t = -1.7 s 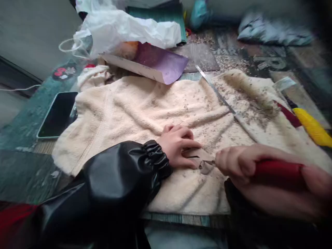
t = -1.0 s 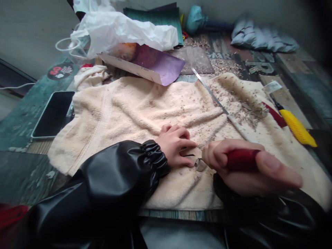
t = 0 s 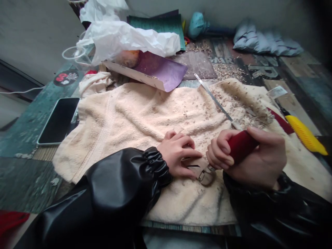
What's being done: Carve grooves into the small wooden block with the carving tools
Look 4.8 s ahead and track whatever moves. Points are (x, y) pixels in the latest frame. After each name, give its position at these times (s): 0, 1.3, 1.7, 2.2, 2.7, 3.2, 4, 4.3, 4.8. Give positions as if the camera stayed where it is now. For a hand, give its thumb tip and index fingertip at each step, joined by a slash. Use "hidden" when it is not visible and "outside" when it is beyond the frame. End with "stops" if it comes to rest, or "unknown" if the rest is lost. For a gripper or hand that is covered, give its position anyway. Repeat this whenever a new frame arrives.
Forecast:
small wooden block: (200, 171) (214, 179) (200, 144) (187, 131) (186, 129) (182, 122) (174, 129) (178, 131) (182, 135)
red-handled carving knife with angled blade: (234, 149) hidden (294, 119) (207, 170) outside (252, 123) (217, 148) stops
left hand: (200, 179)/(200, 157) (198, 169)/(203, 164) (191, 151)/(192, 143) (185, 141)/(184, 135) (183, 139)/(185, 132) (190, 130)/(185, 134) (187, 138)/(180, 130) (188, 140)/(180, 127) (192, 144)/(176, 137)

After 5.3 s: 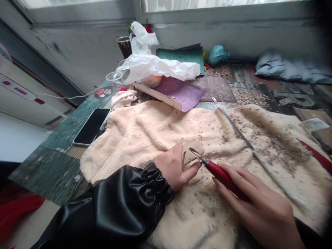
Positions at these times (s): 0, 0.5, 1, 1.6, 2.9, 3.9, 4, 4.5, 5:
small wooden block: (192, 153) (194, 157) (191, 153) (183, 147) hidden (206, 173) (205, 173) (204, 172) (201, 166)
red-handled carving knife with angled blade: (224, 178) (232, 180) (220, 179) (275, 154) (286, 170) stops
red-handled carving tool with thin blade: (317, 156) (317, 156) (317, 156) (317, 156) (280, 156) (230, 185) (229, 186) (227, 188) (223, 185)
left hand: (200, 162)/(185, 154) (208, 170)/(186, 159) (204, 164)/(183, 158) (192, 150)/(182, 152) unknown
right hand: (220, 184)/(215, 165) (227, 186)/(222, 169) (219, 184)/(215, 169) (263, 159)/(261, 148) (266, 165)/(237, 150) (216, 184)/(219, 191) (215, 185)/(218, 193) (212, 186)/(221, 199) (210, 182)/(218, 192)

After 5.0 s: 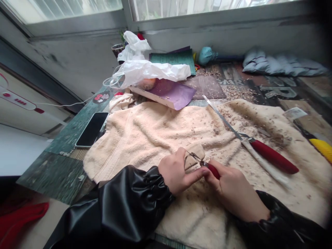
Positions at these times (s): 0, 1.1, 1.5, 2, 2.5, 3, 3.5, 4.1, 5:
small wooden block: (193, 157) (191, 154) (189, 154) (185, 146) (185, 146) (185, 147) (187, 150) (189, 150) (190, 153)
red-handled carving tool with thin blade: (213, 171) (215, 171) (217, 173) (218, 170) (216, 168) (214, 168) (213, 169) (217, 170) (221, 177)
left hand: (208, 169)/(186, 164) (208, 166)/(188, 166) (212, 168)/(196, 168) (204, 157)/(194, 160) (201, 158)/(192, 158) (200, 160)/(190, 158) (197, 160)/(187, 159) (197, 161)/(188, 159) (192, 163)/(186, 161)
right hand: (202, 169)/(211, 179) (203, 170)/(212, 180) (204, 171)/(208, 176) (210, 169)/(206, 168) (208, 170)/(205, 169) (207, 169)/(206, 171) (205, 168)/(211, 180) (205, 168)/(211, 179) (207, 166)/(221, 187)

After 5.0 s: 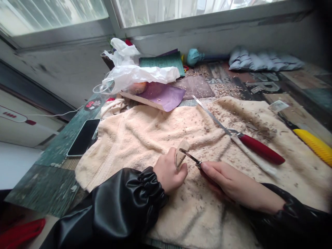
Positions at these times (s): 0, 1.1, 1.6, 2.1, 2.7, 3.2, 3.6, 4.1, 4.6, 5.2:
small wooden block: (182, 153) (174, 149) (180, 151) (182, 151) (181, 153) stops
red-handled carving tool with thin blade: (209, 174) (210, 168) (208, 168) (204, 167) (204, 171) (206, 169) (207, 168) (209, 169) (212, 172) (215, 171)
left hand: (185, 163)/(179, 162) (182, 153)/(177, 159) (186, 157)/(179, 162) (182, 164)/(180, 161) (180, 170)/(181, 163) (180, 165)/(180, 161) (181, 162)/(181, 161) (181, 157)/(177, 159) (184, 159)/(178, 160) (184, 161)/(179, 161)
right hand: (197, 165)/(213, 185) (198, 167)/(205, 176) (197, 167)/(205, 177) (194, 163)/(200, 177) (194, 165)/(208, 181) (194, 166)/(205, 180) (197, 169)/(207, 178) (199, 169)/(208, 176) (199, 172)/(209, 182) (201, 170)/(212, 182)

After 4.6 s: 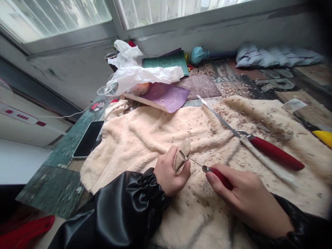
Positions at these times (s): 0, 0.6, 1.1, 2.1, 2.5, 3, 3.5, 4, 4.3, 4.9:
small wooden block: (182, 156) (184, 156) (187, 160) (185, 157) (184, 156) (184, 157) (184, 160) (184, 158) (186, 161) (191, 165)
red-handled carving tool with thin blade: (220, 177) (224, 177) (221, 177) (219, 173) (213, 170) (218, 173) (224, 175) (220, 180) (226, 182) (219, 179)
left hand: (189, 162)/(183, 164) (190, 164)/(184, 165) (190, 169)/(185, 168) (191, 168)/(188, 168) (187, 166)/(186, 165) (190, 163)/(187, 163) (193, 167)/(187, 168) (197, 172)/(189, 164) (200, 177)/(188, 168) (209, 182)/(187, 172)
right hand: (207, 177)/(217, 188) (208, 176)/(221, 188) (207, 178)/(224, 190) (206, 173)/(222, 185) (203, 169)/(214, 178) (204, 173)/(215, 180) (209, 173)/(220, 185) (212, 185)/(204, 176) (215, 183)/(208, 177) (209, 181)/(217, 192)

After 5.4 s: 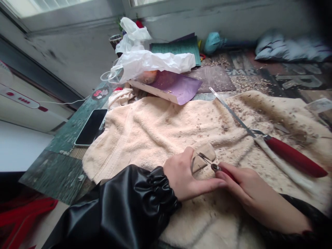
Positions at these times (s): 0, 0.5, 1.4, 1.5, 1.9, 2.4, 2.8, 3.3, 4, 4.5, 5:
small wooden block: (203, 160) (200, 154) (201, 156) (201, 155) (201, 157) (195, 153) (205, 159) (202, 160) (201, 155) (201, 154) (202, 158)
red-handled carving tool with thin blade: (227, 174) (224, 171) (224, 172) (223, 170) (226, 172) (233, 177) (231, 177) (232, 179) (226, 171) (220, 168) (223, 172)
left hand: (226, 182)/(196, 166) (220, 173)/(194, 161) (224, 173)/(196, 165) (224, 172)/(196, 165) (219, 172)/(194, 166) (219, 168)/(193, 165) (223, 174)/(195, 168) (224, 179)/(195, 170) (220, 169)/(196, 167) (220, 172)/(197, 166) (222, 177)/(197, 168)
right hand: (214, 173)/(223, 188) (214, 171)/(221, 179) (211, 168)/(217, 181) (211, 168)/(217, 180) (212, 169)/(219, 182) (215, 174)/(226, 188) (216, 173)/(224, 187) (218, 176)/(226, 195) (219, 174)/(220, 176) (215, 168)/(218, 183) (216, 168)/(226, 189)

